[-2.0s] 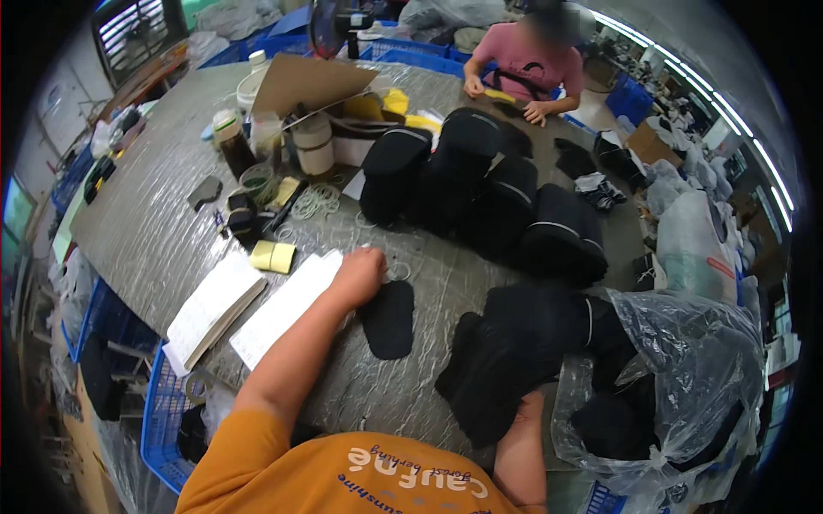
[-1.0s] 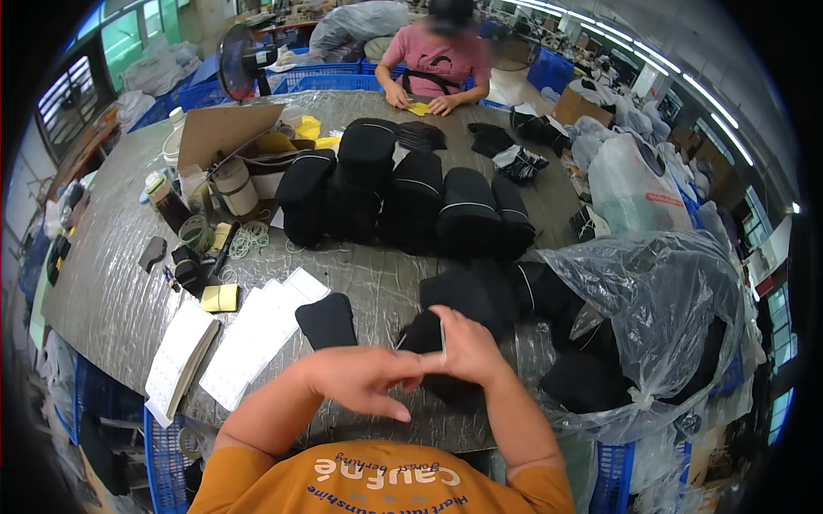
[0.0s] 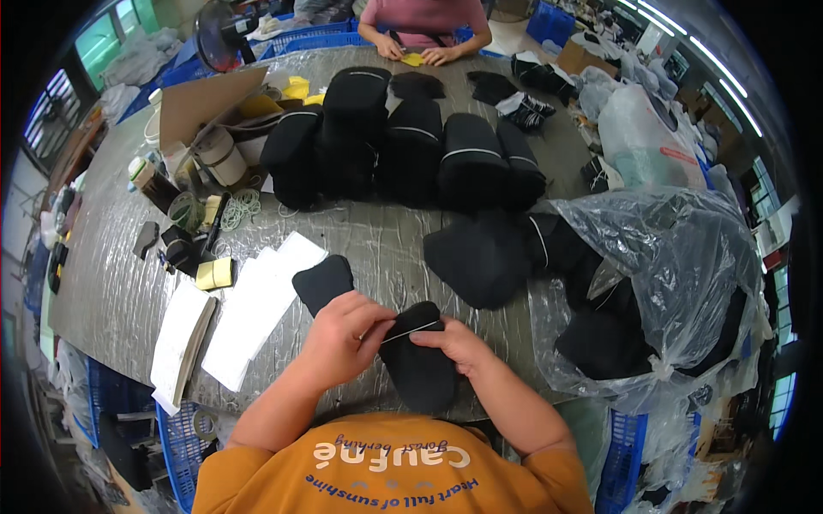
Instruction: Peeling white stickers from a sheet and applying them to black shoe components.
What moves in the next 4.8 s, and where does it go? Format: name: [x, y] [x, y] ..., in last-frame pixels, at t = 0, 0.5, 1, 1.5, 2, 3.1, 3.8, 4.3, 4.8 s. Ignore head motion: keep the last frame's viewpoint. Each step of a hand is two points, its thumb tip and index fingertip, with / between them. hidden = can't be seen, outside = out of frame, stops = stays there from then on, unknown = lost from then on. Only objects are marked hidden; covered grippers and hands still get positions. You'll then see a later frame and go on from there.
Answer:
bundle of black shoe components: [418, 360] [415, 376] [417, 377] [418, 366] [428, 368] [437, 366] [398, 374] [400, 376] [384, 296]
white rubber band: [411, 332] [418, 334] [421, 332] [409, 338] [412, 340] [433, 363] [411, 373] [405, 375] [385, 276]
left hand: [387, 331]/[393, 322] [409, 331]/[400, 325] [402, 344]/[399, 338] [374, 343]/[368, 339] [373, 357]/[368, 353] [370, 330]/[370, 330] [397, 354]/[402, 350] [384, 354]/[382, 357] [365, 323]/[343, 260]
right hand: [410, 339]/[408, 323] [395, 357]/[407, 327] [395, 357]/[407, 325] [407, 347]/[408, 328] [443, 340]/[414, 345] [456, 353]/[430, 315] [409, 391]/[404, 334] [408, 396]/[398, 338] [385, 290]/[405, 255]

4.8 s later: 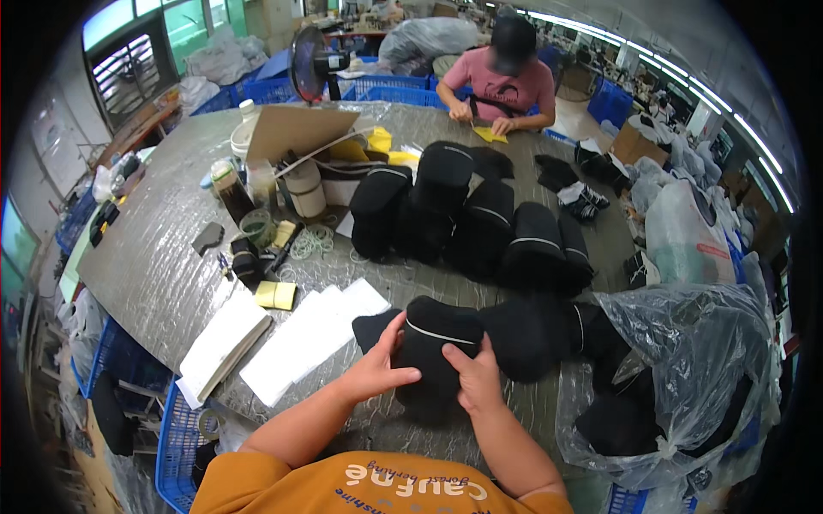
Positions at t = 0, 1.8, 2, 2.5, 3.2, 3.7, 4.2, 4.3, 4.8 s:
bundle of black shoe components: [435, 353] [383, 178] [388, 167] stops
white rubber band: [440, 337] [384, 175] [391, 166] stops
stack of black shoe components: [521, 339] [521, 339] [521, 339] [517, 340] [487, 384] [470, 383] [478, 388] [476, 380] [461, 403]
left hand: [415, 374]/[401, 314] [347, 146]/[370, 168] [338, 169]/[338, 162] [484, 335]/[462, 311] [471, 381]/[470, 342] [455, 380]/[452, 356] [458, 385]/[460, 356] [457, 386]/[463, 354] [436, 412]/[451, 375]
right hand: [438, 349]/[459, 321] [434, 213]/[460, 173] [464, 284]/[479, 253] [546, 341]/[564, 330] [531, 380]/[541, 371] [529, 402]/[533, 392] [491, 408]/[499, 402] [493, 411]/[516, 395] [453, 428]/[496, 387]

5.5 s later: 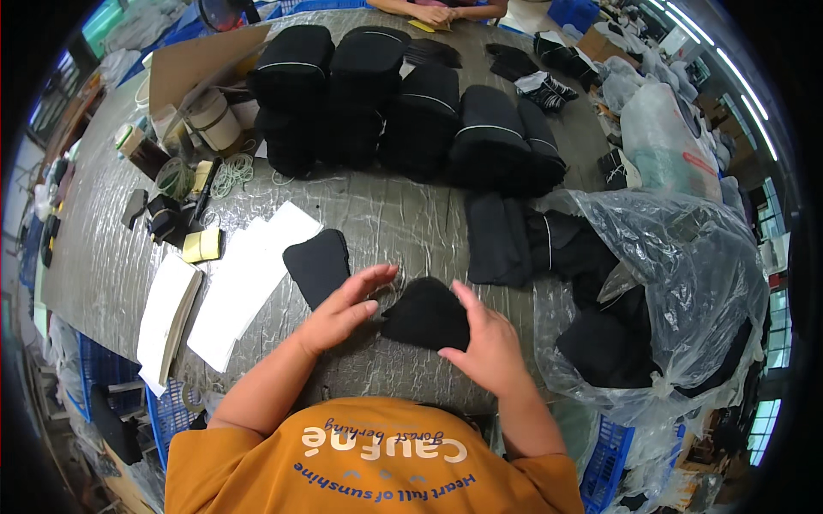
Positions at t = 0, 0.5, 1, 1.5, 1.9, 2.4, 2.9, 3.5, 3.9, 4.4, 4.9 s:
flat black shoe component: [318, 266] [318, 266] [318, 266] [330, 280] [393, 311] hidden hidden hidden hidden hidden hidden
stack of black shoe components: [428, 316] [446, 327] [429, 336] [402, 345] [395, 346] [463, 352] [491, 329] [438, 335] [406, 350] [396, 345] [411, 341]
small stack of black shoe components: [498, 239] [498, 239] [498, 239] [498, 239] [498, 239] [496, 254] [467, 259] hidden hidden hidden hidden
left hand: [381, 319]/[390, 274] [422, 365]/[416, 292] [421, 369]/[414, 308] [318, 276]/[304, 252] [374, 328]/[375, 313] [483, 245]/[512, 205] [442, 299]/[438, 276] [401, 299]/[391, 273] [379, 325]/[388, 287] [386, 382]/[387, 291] [391, 363]/[383, 294]
right hand: [438, 360]/[449, 289] [445, 361]/[490, 309] [423, 360]/[460, 306] [414, 359]/[418, 325] [410, 364]/[418, 331] [462, 376]/[482, 336] [488, 319]/[503, 311] [442, 342]/[479, 292] [406, 389]/[444, 305] [411, 382]/[421, 301] [426, 388]/[468, 315]

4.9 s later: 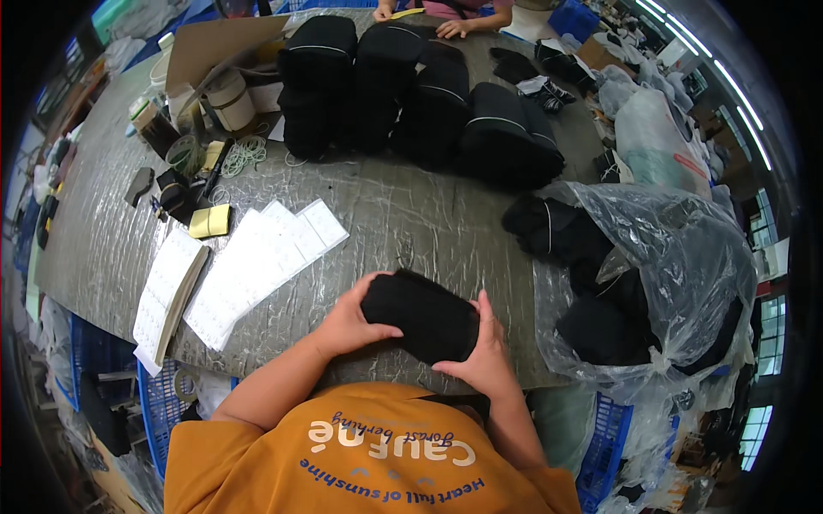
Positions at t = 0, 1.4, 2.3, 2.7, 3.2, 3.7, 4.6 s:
stack of black shoe components: [420, 317] [398, 304] [401, 302] [412, 317] [415, 326] [427, 338] [407, 339]
white sticker sheet: [231, 276] [231, 276] [231, 276] [231, 276] [231, 276] [231, 276] [261, 259]
left hand: [399, 342]/[392, 273] [387, 314]/[388, 305] [410, 349]/[392, 259] [400, 346]/[395, 268] [372, 274]/[372, 264] [404, 341]/[392, 295] [247, 250]/[245, 250]
right hand: [431, 370]/[473, 295] [397, 333]/[423, 262] [399, 338]/[416, 267] [420, 347]/[449, 300] [431, 345]/[455, 316] [427, 335]/[452, 296] [412, 355]/[416, 309]

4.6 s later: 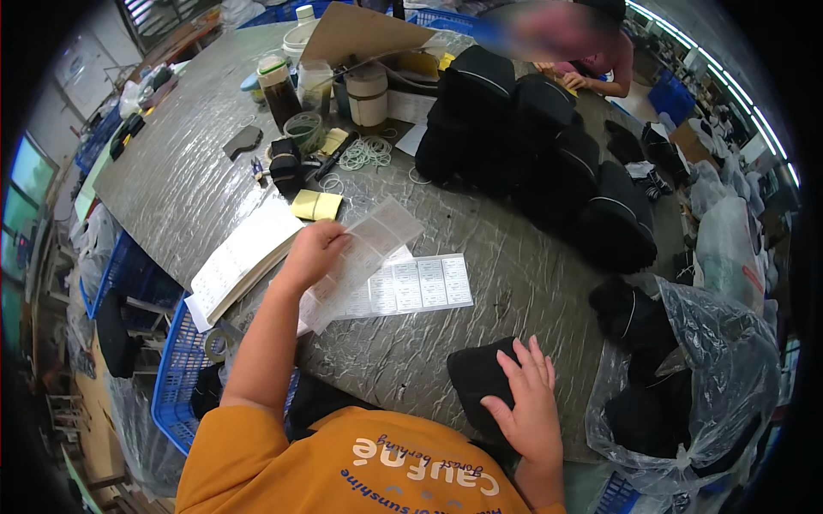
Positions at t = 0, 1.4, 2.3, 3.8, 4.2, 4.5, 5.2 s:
stack of black shoe components: [486, 383] [492, 384] [493, 384] [503, 379] stops
white sticker sheet: [360, 261] [373, 364] [377, 360] [381, 360] [378, 360] stops
small white sticker: hidden [531, 373] [534, 336] [545, 336] [549, 337] [539, 361] [496, 374]
left hand: [349, 247]/[345, 247] [442, 419]/[436, 407] [450, 415]/[449, 403] [437, 427]/[440, 418] [447, 421]/[447, 409] stops
right hand: [484, 399]/[502, 358] [539, 379]/[542, 368] [502, 385]/[534, 348] [521, 375]/[549, 338] [513, 377]/[548, 340] [539, 373]/[547, 359] [504, 371]/[504, 364]

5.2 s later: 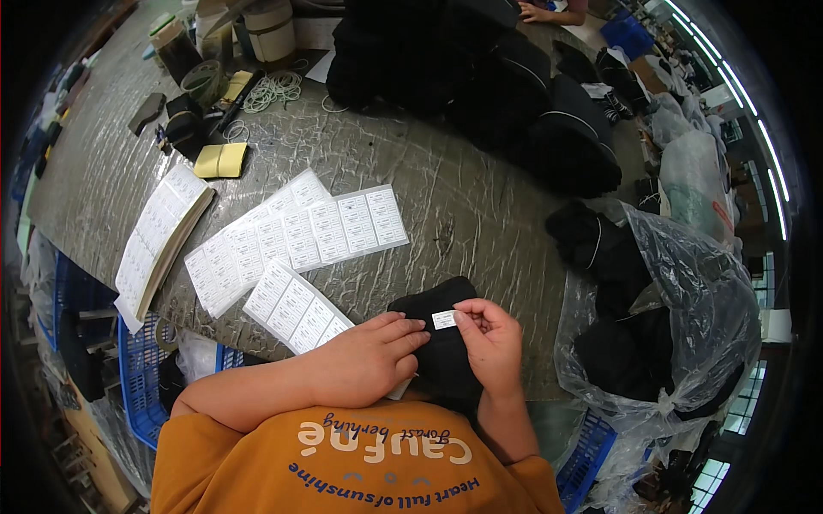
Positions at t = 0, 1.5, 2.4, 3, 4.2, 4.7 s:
white sticker sheet: [306, 317] [302, 322] [387, 339] [367, 369] [317, 349] [314, 347]
small white sticker: [445, 319] [454, 306] [510, 291] stops
small white sticker: hidden hidden [428, 339] [468, 313] [439, 315] [438, 313]
flat black shoe component: [442, 339] [457, 331] [514, 306] stops
left hand: [400, 380]/[392, 366] [386, 371]/[387, 360] [411, 321]/[398, 322] [399, 358]/[384, 352] [403, 376]/[396, 362] [401, 372]/[395, 358]
right hand: [455, 314]/[454, 306] [482, 305]/[492, 308] [420, 357]/[435, 337] [474, 325]/[480, 320] [451, 312]/[453, 307] [454, 305]/[473, 292]

